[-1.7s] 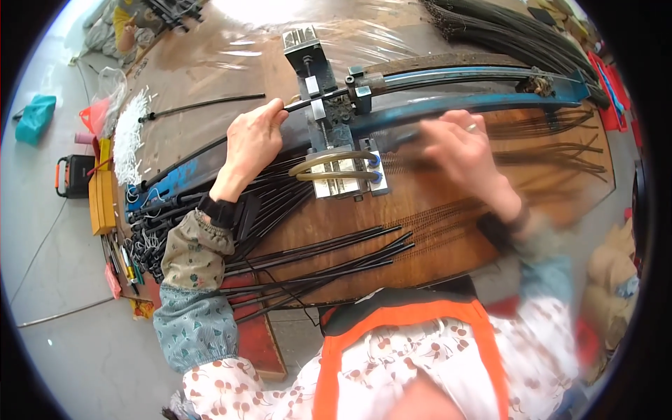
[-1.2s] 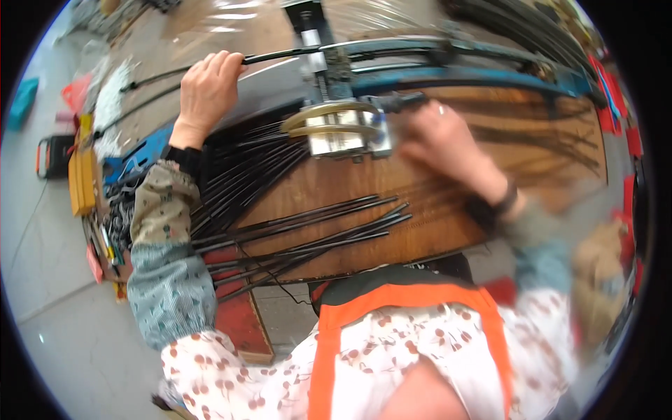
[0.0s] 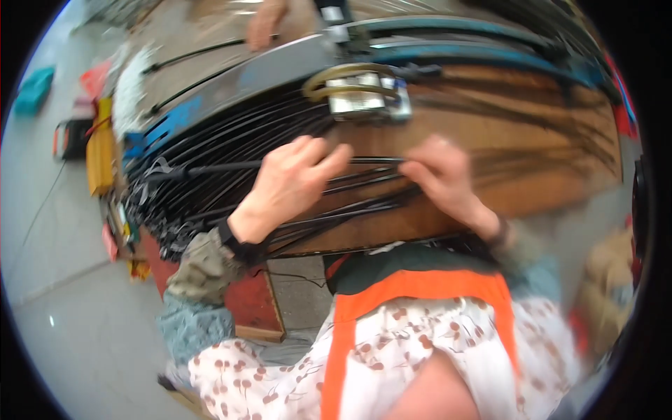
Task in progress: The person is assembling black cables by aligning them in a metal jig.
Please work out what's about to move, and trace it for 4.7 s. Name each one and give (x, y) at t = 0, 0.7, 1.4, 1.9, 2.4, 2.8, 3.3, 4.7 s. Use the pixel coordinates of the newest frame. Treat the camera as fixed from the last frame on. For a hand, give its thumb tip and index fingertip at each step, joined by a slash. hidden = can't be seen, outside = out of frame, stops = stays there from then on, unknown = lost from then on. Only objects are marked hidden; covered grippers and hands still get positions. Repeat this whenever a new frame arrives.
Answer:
black cable tube with end fitting: (268, 164) (250, 143) outside (307, 3) (144, 90) (79, 168) (140, 147) (230, 67)
long thin coil spring: hidden hidden (563, 89) (532, 42) outside outside (406, 4) hidden
left hand: (321, 173)/(344, 153) (342, 144)/(366, 120) (438, 16)/(467, 9) outside unknown
right hand: (404, 166)/(407, 162) (444, 132)/(434, 110) (555, 78)/(564, 62) (537, 47)/(537, 40) (510, 52)/(503, 40) (327, 4)/outside (462, 11)/(460, 6) (512, 100)/(511, 76)

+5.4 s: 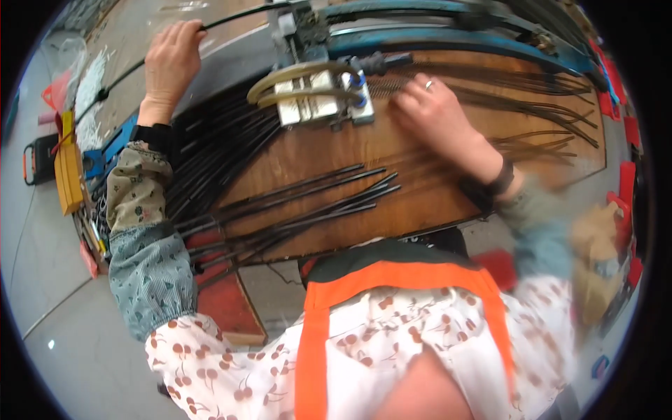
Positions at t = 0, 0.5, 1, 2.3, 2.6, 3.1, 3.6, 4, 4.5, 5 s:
black cable tube with end fitting: hidden hidden hidden (265, 146) (249, 95) (314, 1) (255, 4) (134, 46) (83, 161) (113, 140)
long thin coil spring: hidden hidden hidden (484, 122) (498, 83) (525, 63) (510, 39) outside outside outside
left hand: (213, 28)/(204, 29) (265, 147)/(258, 142) (237, 123)/(228, 114) (287, 150)/(321, 117) (292, 84)/(329, 60) outside outside (161, 17)/outside (70, 160)/(64, 149) (113, 125)/(108, 116)
right hand: (405, 108)/(404, 99) (415, 103)/(408, 91) (375, 157)/(363, 146) (408, 137)/(414, 81) (431, 89)/(444, 40) (501, 45)/(502, 39) (488, 41)/(494, 20) (469, 22)/outside outside outside

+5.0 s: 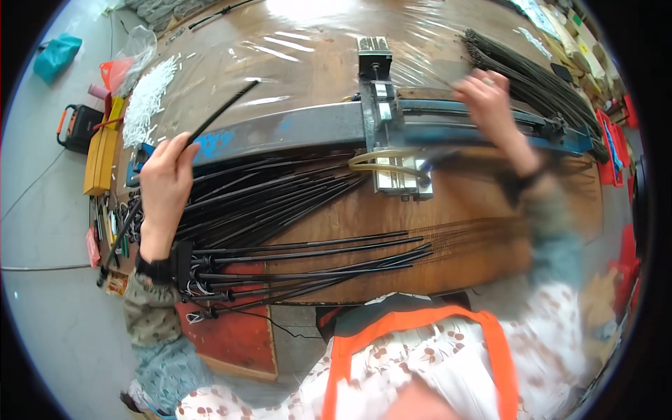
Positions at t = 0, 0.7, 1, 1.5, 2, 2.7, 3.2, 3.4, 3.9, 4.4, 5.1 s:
black cable tube with end fitting: (176, 153) (271, 114) (260, 120) (261, 124) (221, 90) (253, 42) stops
black cable tube with end fitting: hidden hidden hidden hidden hidden (360, 195) (403, 136) (401, 137) (145, 120) (157, 142) (240, 109)
long thin coil spring: hidden hidden hidden hidden hidden (494, 195) (522, 176) (523, 181) (411, 23) (417, 77) hidden
left hand: (198, 143)/(194, 131) (348, 109)/(334, 111) (338, 104)/(325, 108) (339, 108)/(326, 111) (296, 123)/(293, 116) (368, 200)/(392, 180) (404, 150)/(436, 132) (390, 134)/(420, 121) (157, 109)/(152, 97) (172, 136)/(171, 121) (333, 97)/(327, 97)
right hand: (461, 92)/(461, 89) (532, 124)/(531, 119) (496, 156)/(495, 139) (456, 166)/(452, 155) (425, 254)/(430, 243) (479, 194)/(489, 187) (506, 181)/(524, 157) (501, 173)/(521, 142) (369, 79)/(369, 75) (449, 84)/(450, 79) (542, 120)/(543, 117)

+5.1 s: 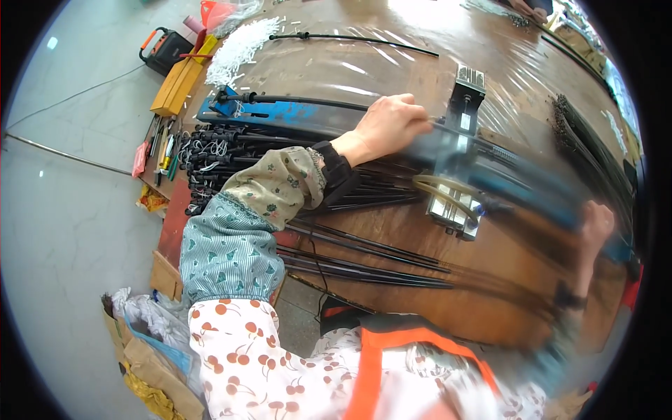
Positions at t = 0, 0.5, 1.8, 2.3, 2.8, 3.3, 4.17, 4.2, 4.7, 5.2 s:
black cable tube with end fitting: (344, 105) (363, 108) hidden hidden hidden hidden hidden hidden hidden hidden
black cable tube with end fitting: hidden hidden (316, 201) (336, 226) (323, 241) (349, 238) (446, 152) (455, 140) (514, 128) (464, 109)
long thin coil spring: hidden hidden hidden hidden hidden hidden (546, 217) (549, 208) (586, 218) (555, 208)
left hand: (428, 126)/(422, 124) (421, 123)/(412, 121) (374, 210)/(371, 202) (364, 230)/(387, 215) (384, 252)/(416, 238) (421, 275)/(430, 264) (443, 154)/(478, 147) (457, 155)/(491, 150) (518, 148)/(535, 145) (470, 120)/(498, 118)
right hand: (589, 208)/(591, 205) (542, 230)/(546, 218) (498, 239)/(496, 230) (442, 250)/(440, 230) (461, 257)/(458, 241) (475, 284)/(470, 269) (539, 224)/(557, 209) (541, 220)/(558, 206) (578, 213)/(592, 205) (559, 218)/(562, 207)

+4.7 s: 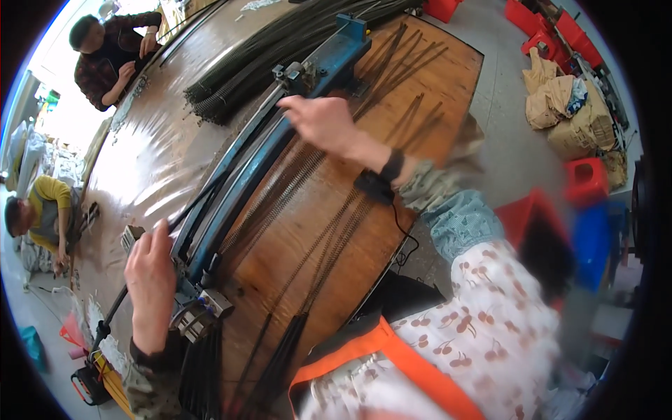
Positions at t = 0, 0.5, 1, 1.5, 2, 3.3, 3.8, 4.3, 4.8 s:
black cable tube with end fitting: (149, 257) (132, 305) (161, 323) (115, 351) (144, 364) (162, 302) (164, 302) (160, 302) (130, 272)
long thin coil spring: (284, 118) (235, 202) (214, 256) (143, 234) (113, 229) hidden hidden hidden hidden
left hand: (171, 245)/(169, 224) (145, 298)/(140, 276) (161, 325)/(154, 306) (113, 369)/(109, 366) (137, 379)/(132, 376) (162, 290)/(165, 292) (162, 290)/(161, 295) (160, 294)/(159, 299) (194, 333)/(189, 333)
right hand: (274, 132)/(269, 106) (245, 199)/(239, 186) (215, 251)/(189, 241) (160, 269)/(159, 263) (152, 282)/(154, 275) (285, 92)/(284, 88) (261, 226)/(243, 223) (244, 256)/(232, 247) (282, 247)/(269, 249)

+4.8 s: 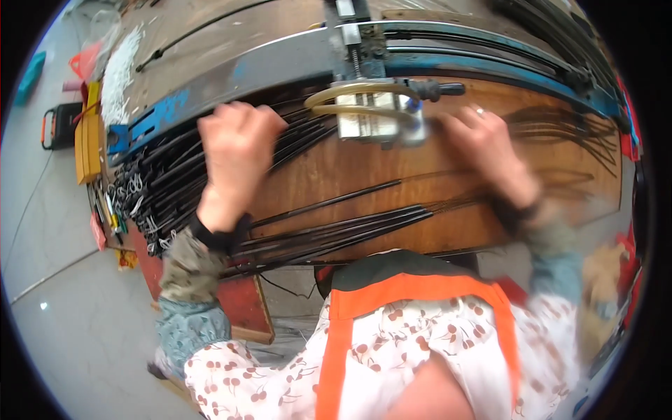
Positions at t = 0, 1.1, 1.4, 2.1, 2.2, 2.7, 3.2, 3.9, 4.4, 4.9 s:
black cable tube with end fitting: hidden (279, 199) (298, 205) (328, 63) (345, 56) (342, 55) (198, 67) (120, 159) (199, 87) (212, 77)
long thin coil spring: hidden hidden (489, 173) (502, 99) (514, 100) (523, 107) (474, 55) outside hidden hidden
left hand: (275, 118)/(271, 114) (337, 186)/(338, 166) (342, 196)/(349, 175) (323, 77)/(357, 47) (355, 63)/(400, 38) (353, 52)/(384, 31) (208, 67)/(222, 37) (124, 154)/(115, 131) (258, 60)/(261, 47) (311, 43)/(304, 47)
right hand: (456, 130)/(447, 119) (386, 196)/(384, 185) (387, 192)/(391, 175) (500, 96)/(514, 74) (498, 87)/(509, 66) (492, 94)/(502, 72) (481, 72)/(495, 50) (300, 36)/(304, 31) (548, 53)/(545, 48) (542, 56)/(544, 55)

